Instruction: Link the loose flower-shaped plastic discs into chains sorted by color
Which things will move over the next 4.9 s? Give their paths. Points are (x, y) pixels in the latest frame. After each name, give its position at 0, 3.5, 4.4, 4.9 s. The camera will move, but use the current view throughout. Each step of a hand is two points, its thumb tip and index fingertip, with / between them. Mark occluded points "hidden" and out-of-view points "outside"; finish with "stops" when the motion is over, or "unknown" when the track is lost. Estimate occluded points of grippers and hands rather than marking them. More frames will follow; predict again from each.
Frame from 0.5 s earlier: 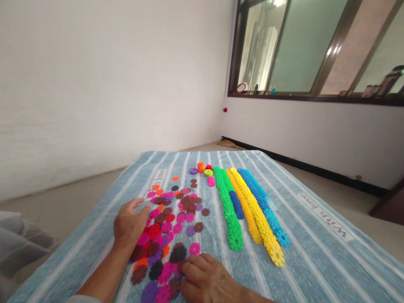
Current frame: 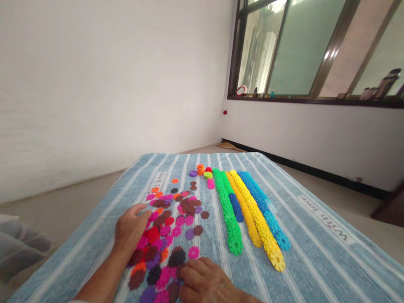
left hand: (149, 209)/(147, 207) (165, 212)/(166, 209) (167, 214)/(169, 209) (167, 214)/(169, 210)

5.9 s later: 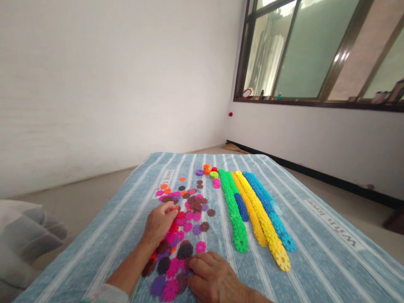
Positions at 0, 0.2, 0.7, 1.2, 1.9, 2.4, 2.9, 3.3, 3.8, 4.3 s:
pink flower-shaped disc: hidden hidden hidden hidden hidden (171, 220) (166, 218) (165, 216) (185, 218) (189, 218)
left hand: (175, 210)/(178, 207) (176, 210)/(178, 208) (176, 210)/(178, 211) (176, 210)/(178, 210) (175, 222)/(172, 225) (172, 225)/(173, 221) (166, 220)/(171, 216) (166, 220)/(167, 216) (184, 223)/(190, 222) (185, 222)/(190, 221)
right hand: (187, 291)/(191, 290) (187, 290)/(189, 289) (190, 289)/(190, 293) (193, 290)/(190, 294) (193, 290)/(191, 295) (193, 286)/(191, 293) stops

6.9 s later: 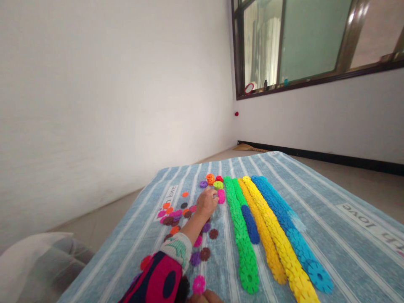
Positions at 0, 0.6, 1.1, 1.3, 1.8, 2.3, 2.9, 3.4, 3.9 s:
pink flower-shaped disc: (199, 244) (199, 244) (199, 244) (199, 244) (199, 244) (200, 241) (188, 262) (189, 263) (195, 276)
left hand: (216, 198)/(218, 197) (217, 202)/(221, 202) (205, 210)/(209, 211) (193, 229)/(197, 232) (198, 245)/(195, 250) (199, 246)/(199, 243) (186, 261)/(186, 258) (187, 267)/(187, 263) (196, 280)/(193, 274)

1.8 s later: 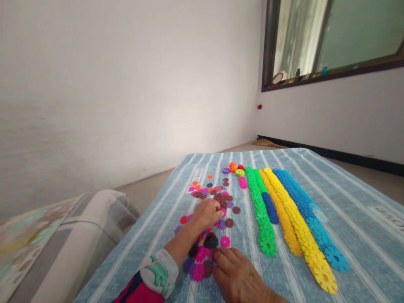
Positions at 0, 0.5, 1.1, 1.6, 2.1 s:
pink flower-shaped disc: (223, 212) (222, 211) (215, 222) (215, 223) (221, 231)
left hand: (221, 213)/(218, 217) (221, 214)/(221, 212) (212, 221)/(212, 220) (213, 226)/(212, 224) (221, 235)/(218, 230)
right hand: (210, 279)/(212, 274) (212, 279)/(211, 274) (217, 286)/(213, 278) stops

